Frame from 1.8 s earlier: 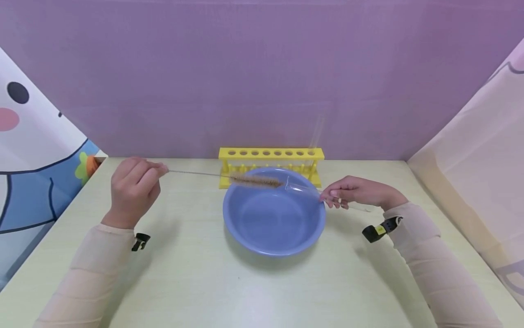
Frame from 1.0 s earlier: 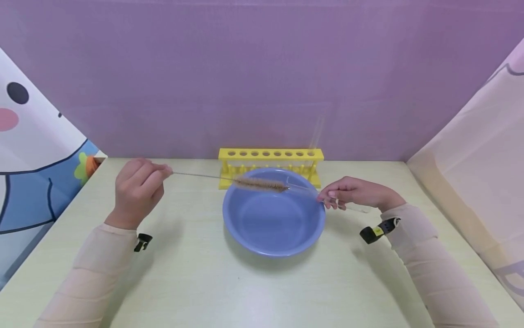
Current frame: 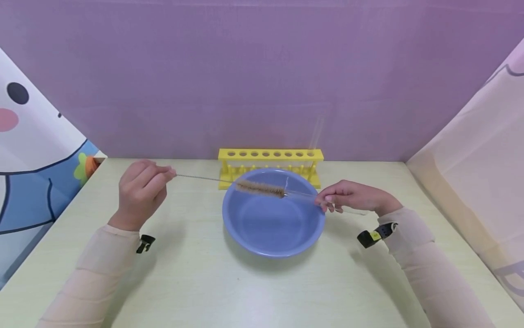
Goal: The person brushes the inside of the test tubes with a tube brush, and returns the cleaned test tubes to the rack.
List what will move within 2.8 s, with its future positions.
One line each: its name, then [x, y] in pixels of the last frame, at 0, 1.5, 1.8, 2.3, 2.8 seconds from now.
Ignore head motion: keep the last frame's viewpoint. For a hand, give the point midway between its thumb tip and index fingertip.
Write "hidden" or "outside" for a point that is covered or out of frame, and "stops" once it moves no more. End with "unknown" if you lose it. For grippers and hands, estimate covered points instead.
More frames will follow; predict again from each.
wire tube brush with brown bristles: [241, 185] [252, 186] [254, 187] [256, 188] [258, 187]
clear glass test tube: [319, 200] [305, 195] [304, 194] stops
left hand: [167, 170] [182, 176] [183, 180] stops
right hand: [320, 204] [313, 202] [311, 200] [307, 199] [303, 195]

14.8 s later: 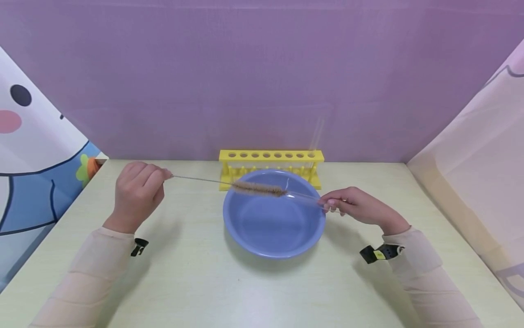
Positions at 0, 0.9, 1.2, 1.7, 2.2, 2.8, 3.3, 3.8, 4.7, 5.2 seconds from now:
wire tube brush with brown bristles: [237, 186] [238, 189] [238, 190] [239, 192] [243, 193] [247, 192] [253, 194] [257, 195] [262, 196] [264, 198]
clear glass test tube: [326, 203] [325, 206] [325, 207] [319, 211] [316, 211] [312, 209] [310, 208] [307, 207] stops
left hand: [163, 172] [161, 174] [162, 175] [166, 176] [171, 177] [175, 178] [182, 179] [188, 182] [188, 189] [196, 192]
right hand: [321, 206] [321, 209] [321, 210] [318, 212] [315, 212] [312, 211] [310, 210] [307, 210] [305, 208] [302, 207]

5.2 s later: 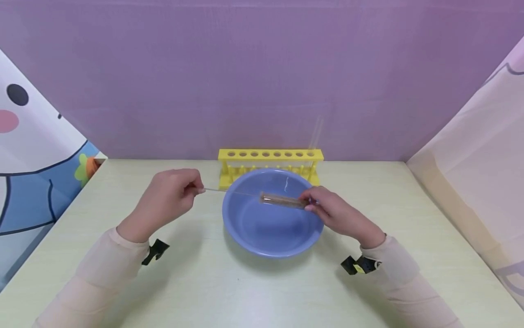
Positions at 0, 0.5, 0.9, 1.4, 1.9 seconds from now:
wire tube brush with brown bristles: [264, 197] [266, 196] [270, 197] [272, 195] [276, 195]
left hand: [195, 191] [203, 194] [208, 195] [211, 195] [213, 197]
right hand: [302, 206] [298, 203] [297, 202] [296, 200] [294, 198]

